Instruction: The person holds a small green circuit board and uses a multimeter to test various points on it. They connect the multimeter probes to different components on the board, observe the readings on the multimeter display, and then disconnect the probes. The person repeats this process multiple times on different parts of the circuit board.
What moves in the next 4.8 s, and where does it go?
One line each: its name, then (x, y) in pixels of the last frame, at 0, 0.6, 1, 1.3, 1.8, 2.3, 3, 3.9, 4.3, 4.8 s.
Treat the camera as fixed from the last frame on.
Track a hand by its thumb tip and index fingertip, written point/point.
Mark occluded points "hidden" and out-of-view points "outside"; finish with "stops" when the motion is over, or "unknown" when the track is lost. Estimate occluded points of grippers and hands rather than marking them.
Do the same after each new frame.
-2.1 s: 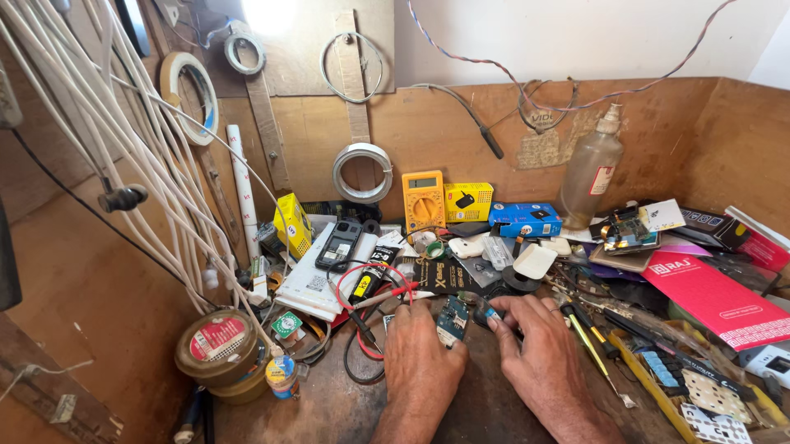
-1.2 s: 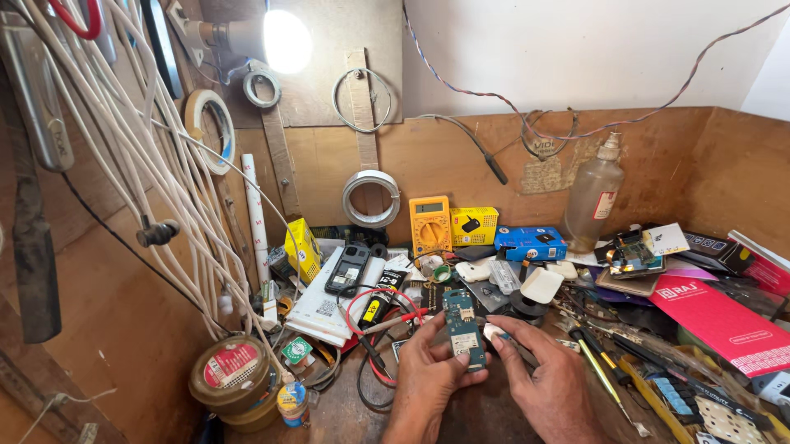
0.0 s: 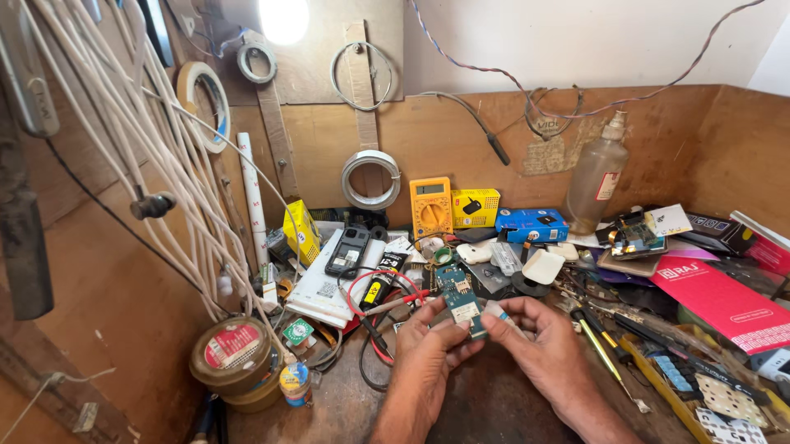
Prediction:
small green circuit board: (460, 301) (471, 315) (460, 311) (450, 311) (449, 307) (445, 306) (452, 312) (458, 304) (452, 304) (464, 307)
flat metal pry tool with white and blue label: (505, 321) (502, 314) (509, 326) (507, 329) (497, 332) (488, 337) (505, 318) (509, 318) (508, 319) (506, 324)
left hand: (464, 322)/(454, 297) (454, 304)/(457, 285) (453, 302)/(441, 284) (451, 311)/(440, 287) (459, 313)/(443, 282) (458, 313)/(447, 290) (435, 304)/(428, 282) (463, 318)/(428, 280) (459, 316)/(442, 278) (463, 322)/(443, 274)
right hand: (488, 318)/(488, 309) (498, 326)/(486, 314) (494, 325)/(497, 310) (485, 326)/(489, 312) (477, 332)/(480, 317) (476, 335)/(475, 319) (496, 317)/(496, 305) (497, 316)/(499, 299) (497, 315)/(500, 299) (489, 318)/(489, 299)

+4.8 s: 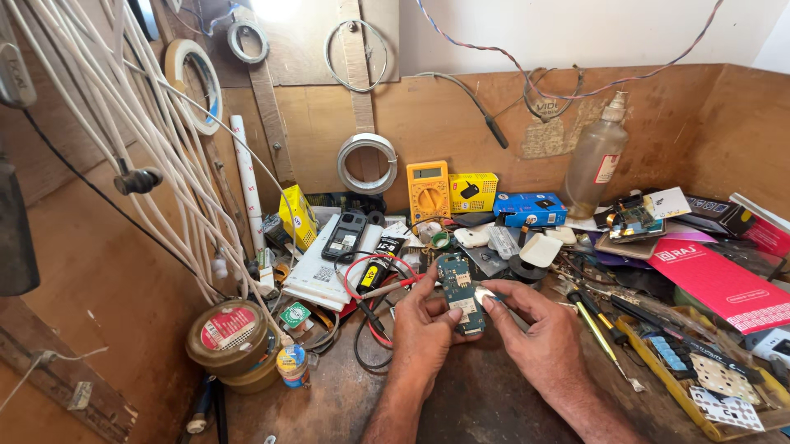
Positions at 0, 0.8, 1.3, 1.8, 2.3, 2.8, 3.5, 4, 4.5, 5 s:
small green circuit board: (460, 294) (460, 297) (463, 298) (457, 293) (444, 293) (446, 297) (452, 288) (460, 293) (454, 292) (451, 291)
flat metal pry tool with white and blue label: (502, 310) (497, 309) (488, 298) (501, 303) (509, 300) (507, 302) (500, 308) (502, 314) (497, 313) (494, 315)
left hand: (460, 308)/(440, 261) (461, 312)/(443, 262) (463, 311)/(447, 262) (456, 306)/(440, 264) (433, 283)/(428, 268) (415, 284)/(431, 270) (456, 290)/(437, 255) (452, 281)/(447, 269) (451, 289)/(440, 266) (454, 289)/(444, 268)
right hand: (486, 304)/(486, 285) (487, 312)/(487, 292) (489, 308)/(480, 296) (489, 303)/(489, 282) (488, 302)/(497, 277) (492, 301)/(495, 282) (481, 308)/(483, 288) (482, 317)/(491, 303) (482, 309)/(482, 288) (477, 313)/(477, 293)

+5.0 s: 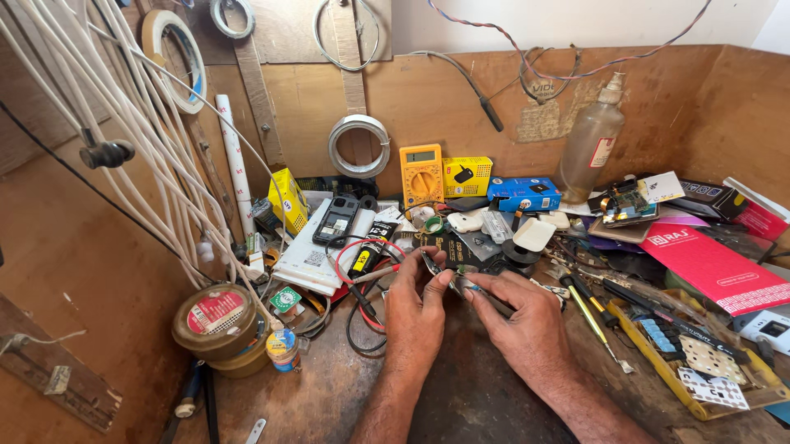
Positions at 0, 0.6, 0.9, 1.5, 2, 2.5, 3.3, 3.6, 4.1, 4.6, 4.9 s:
small green circuit board: (444, 274) (438, 270) (436, 270) (437, 268) (446, 272) (445, 279) (437, 285) (440, 286) (441, 288) (452, 286) (450, 294)
flat metal pry tool with white and blue label: (488, 297) (469, 287) (460, 285) (462, 280) (490, 292) (493, 296) (502, 289) (501, 292) (496, 300) (506, 296) (510, 293)
left hand: (447, 271)/(438, 251) (446, 269)/(436, 254) (444, 267)/(435, 257) (449, 264)/(436, 259) (438, 259)/(428, 243) (431, 266)/(429, 244) (415, 261)/(429, 253) (418, 259)/(430, 248) (418, 263)/(430, 260) (428, 279)/(418, 263) (423, 271)/(429, 261)
right hand: (470, 295)/(470, 275) (466, 303)/(462, 282) (462, 307)/(461, 285) (466, 303)/(465, 283) (478, 289)/(480, 273) (472, 285)/(477, 275) (488, 277)/(495, 274) (484, 287)/(493, 279) (480, 303)/(494, 297) (496, 298)/(510, 265) (499, 297)/(517, 266)

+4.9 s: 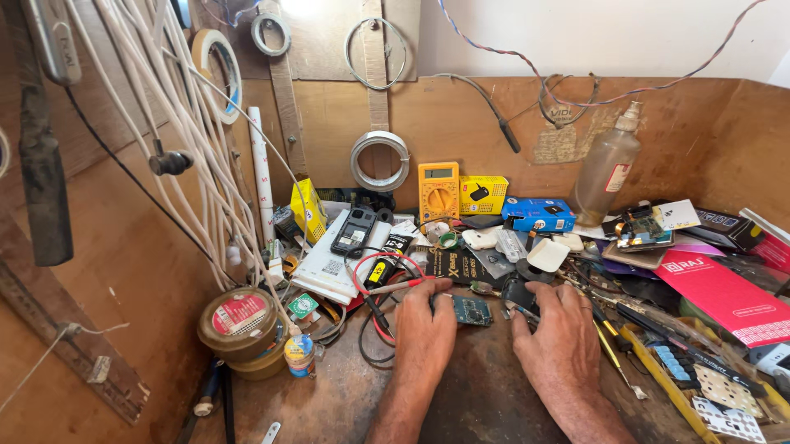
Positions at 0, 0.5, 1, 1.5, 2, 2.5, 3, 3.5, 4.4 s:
small green circuit board: (467, 310) (465, 343) stops
flat metal pry tool with white and blue label: (525, 312) (523, 312) (496, 320) stops
black and yellow screwdriver: (610, 328) (610, 328) (610, 328) (591, 310) (609, 302) (497, 279) (474, 293) (476, 301) (474, 307)
left hand: (441, 285)/(446, 276) (443, 288)/(439, 291) (453, 291)/(451, 290) (455, 291)/(453, 288) (455, 291)/(453, 288) (430, 281)/(431, 263) (413, 280)/(405, 254) (329, 305)/(322, 265) (279, 341)/(209, 288)
right hand: (514, 315)/(532, 286) (517, 316)/(519, 297) (510, 306)/(511, 297) (602, 331)/(606, 319) (625, 307)/(632, 301) (531, 284)/(517, 277) (505, 307)/(493, 299) (499, 308)/(493, 298) (498, 312)/(488, 302)

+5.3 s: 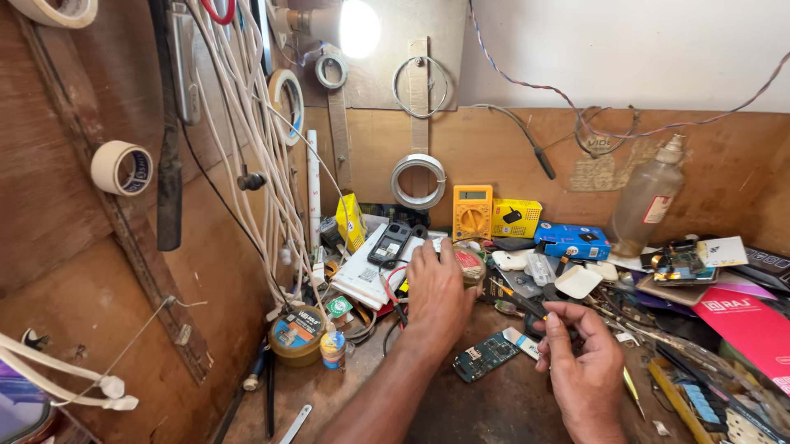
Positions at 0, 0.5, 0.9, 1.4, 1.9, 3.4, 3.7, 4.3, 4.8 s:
black and yellow screwdriver: (527, 305) (519, 307) (521, 309) (531, 294) (555, 289) hidden hidden (620, 305) (516, 324)
yellow translucent flux jar: (298, 345) (301, 346) (303, 347) (439, 354) (484, 321) (486, 326) (489, 326) (489, 314) (471, 306)
round lid with blue and orange label: (296, 329) (333, 332) (370, 335) (432, 340) (486, 310) (503, 323) (503, 324) (599, 319) (605, 329)
small bottle with orange and blue label: (333, 350) (333, 350) (338, 351) (345, 352) (355, 352) stops
left hand: (475, 291)/(446, 236) (328, 375)/(306, 324) (303, 365)/(280, 319) (465, 379)/(414, 307) (513, 337)/(468, 271) (500, 352)/(486, 287) (498, 352)/(490, 288) (512, 347)/(473, 282) (451, 326)/(465, 270)
right hand: (550, 318)/(546, 307) (541, 319)/(537, 308) (542, 320)/(538, 310) (551, 316)/(551, 302) (567, 311)/(546, 296) (491, 342)/(507, 302) (489, 346)/(506, 306) (563, 313)/(641, 293) (512, 331)/(512, 311)

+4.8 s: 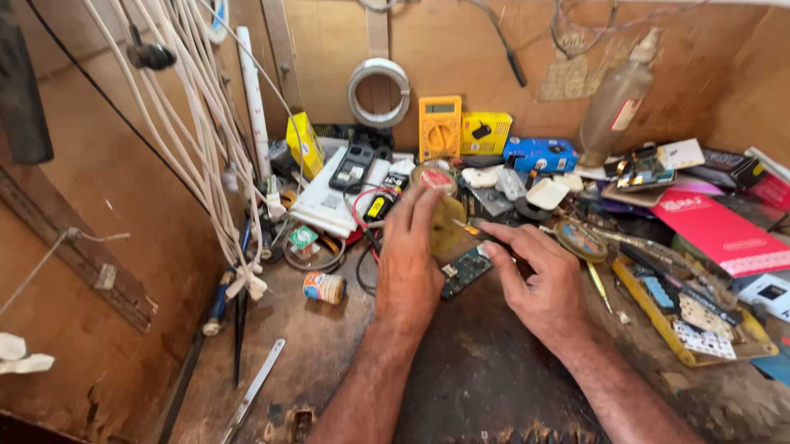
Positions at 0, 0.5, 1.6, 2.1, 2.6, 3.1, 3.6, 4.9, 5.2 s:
small green circuit board: (464, 271) (464, 271) (464, 271) (464, 271) (464, 271) (470, 258) (456, 256) (449, 257) (449, 258)
black and yellow screwdriver: (494, 243) (485, 259) (499, 247) (504, 245) (497, 242) (520, 281) (523, 276) (507, 287) (506, 286)
yellow translucent flux jar: (444, 229) (440, 219) (428, 221) (357, 205) (331, 200) (342, 208) stops
left hand: (424, 252)/(439, 188) (421, 258)/(449, 190) (430, 252)/(414, 186) (387, 221)/(321, 178) (400, 220)/(353, 171) (461, 289)/(450, 241) (452, 289)/(438, 240) (447, 287)/(431, 239) (445, 287)/(431, 239)
right hand: (490, 250)/(489, 230) (475, 267)/(475, 246) (494, 252)/(486, 242) (505, 244)/(501, 235) (507, 241)/(500, 241) (511, 278)/(516, 268) (509, 277)/(518, 260) (498, 290)/(503, 274) (496, 288)/(502, 276)

